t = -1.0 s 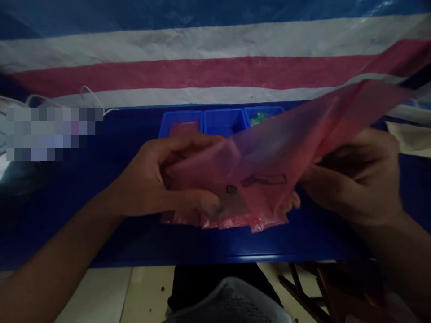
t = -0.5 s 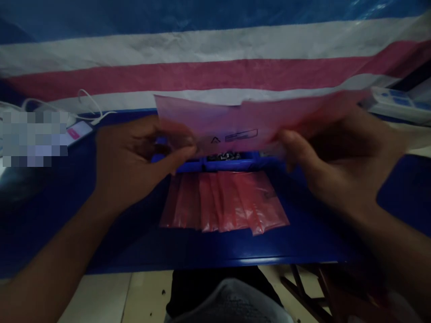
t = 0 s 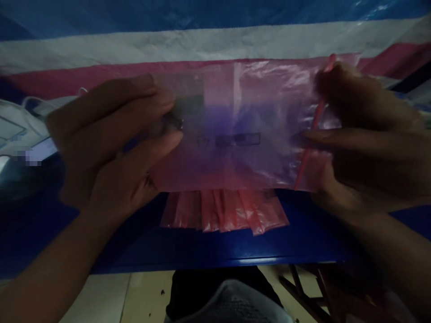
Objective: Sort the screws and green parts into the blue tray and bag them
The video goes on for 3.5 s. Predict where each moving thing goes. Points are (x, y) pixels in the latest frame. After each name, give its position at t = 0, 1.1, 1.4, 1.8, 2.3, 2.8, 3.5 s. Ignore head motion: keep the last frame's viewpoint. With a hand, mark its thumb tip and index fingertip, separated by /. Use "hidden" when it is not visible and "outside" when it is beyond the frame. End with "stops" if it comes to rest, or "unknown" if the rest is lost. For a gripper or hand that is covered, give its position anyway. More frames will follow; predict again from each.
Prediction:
pink zip bag filled with small parts: (242, 127) (248, 119) (244, 124) (193, 123) (175, 139) (181, 132) hidden
left hand: (183, 142)/(168, 137) (208, 137)/(189, 146) (206, 144)/(203, 137) (190, 128)/(181, 132) (170, 124)/(167, 118) (196, 152)/(195, 129) (207, 141)/(205, 114)
right hand: (297, 153)/(305, 135) (310, 112)/(316, 149) (403, 107)/(281, 156) (253, 163)/(236, 139) (255, 168)/(233, 172) (256, 178)/(236, 186) (236, 197)/(250, 198)

